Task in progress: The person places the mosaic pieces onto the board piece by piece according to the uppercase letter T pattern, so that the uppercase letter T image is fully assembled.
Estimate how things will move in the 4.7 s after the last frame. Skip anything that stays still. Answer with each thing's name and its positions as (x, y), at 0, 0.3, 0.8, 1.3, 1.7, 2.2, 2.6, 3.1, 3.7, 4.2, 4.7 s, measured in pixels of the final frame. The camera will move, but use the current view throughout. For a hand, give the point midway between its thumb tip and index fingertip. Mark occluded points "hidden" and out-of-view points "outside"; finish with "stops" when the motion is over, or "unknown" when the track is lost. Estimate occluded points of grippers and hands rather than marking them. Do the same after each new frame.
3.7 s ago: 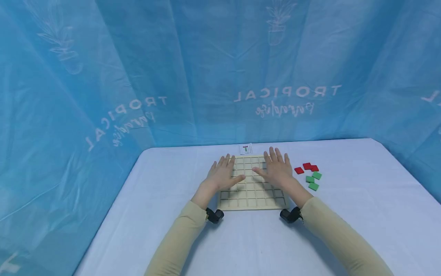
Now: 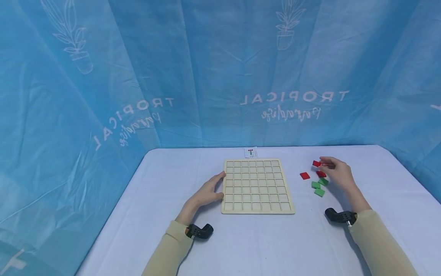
red square mosaic tile: (316, 163) (307, 154) (274, 156) (251, 159) (246, 163) (246, 169) stops
right hand: (313, 162) (304, 152) (271, 154) (249, 157) (243, 161) (243, 166) (241, 167) (256, 151) (299, 159) (300, 173) (300, 174)

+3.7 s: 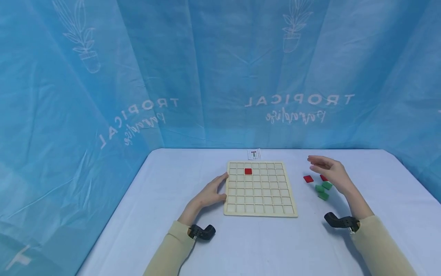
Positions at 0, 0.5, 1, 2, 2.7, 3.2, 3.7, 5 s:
red square mosaic tile: (309, 179) (308, 179) (308, 178) (285, 159) (257, 162) (256, 169) stops
right hand: (303, 161) (304, 175) (304, 176) (281, 156) (255, 160) (253, 167) (252, 169) (324, 160)

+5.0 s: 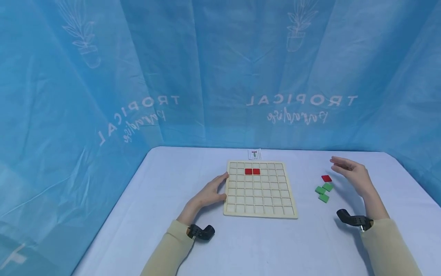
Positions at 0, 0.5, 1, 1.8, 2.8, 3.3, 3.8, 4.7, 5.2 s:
red square mosaic tile: (327, 178) (326, 178) (326, 177) (312, 158) (264, 165) (264, 171) stops
right hand: (325, 161) (321, 172) (322, 173) (308, 156) (262, 163) (260, 168) (260, 169) (320, 149) (336, 167)

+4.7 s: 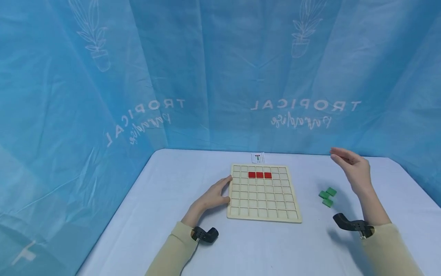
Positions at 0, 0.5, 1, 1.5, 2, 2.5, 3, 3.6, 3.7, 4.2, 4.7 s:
green square mosaic tile: (331, 192) (331, 192) (331, 192) (331, 191) (325, 166) (280, 161) (265, 171) (261, 181) stops
right hand: (324, 153) (340, 171) (331, 186) (327, 188) (322, 165) (279, 160) (262, 169) (257, 179) (256, 180) (256, 180) (260, 171)

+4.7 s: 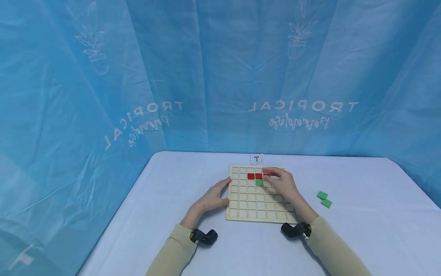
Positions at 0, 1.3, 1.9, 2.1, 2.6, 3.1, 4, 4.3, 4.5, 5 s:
green square mosaic tile: (322, 195) (322, 195) (323, 194) (324, 194) (317, 171) (271, 172) (259, 190) stops
right hand: (258, 172) (317, 193) (320, 192) (320, 192) (314, 171) (269, 169) (254, 188) (255, 188) (255, 187) (265, 174)

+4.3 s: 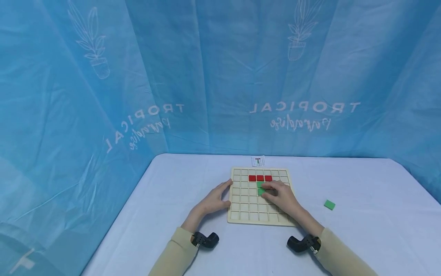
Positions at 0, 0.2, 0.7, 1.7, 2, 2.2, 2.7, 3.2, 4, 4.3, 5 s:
green square mosaic tile: (329, 205) (329, 205) (329, 205) (329, 205) (329, 205) (329, 204) (331, 191) (286, 179) (262, 192) (261, 197) (261, 198)
right hand: (256, 189) (256, 189) (267, 175) (327, 197) (323, 201) (324, 201) (325, 189) (282, 177) (258, 190) (256, 195) (256, 196)

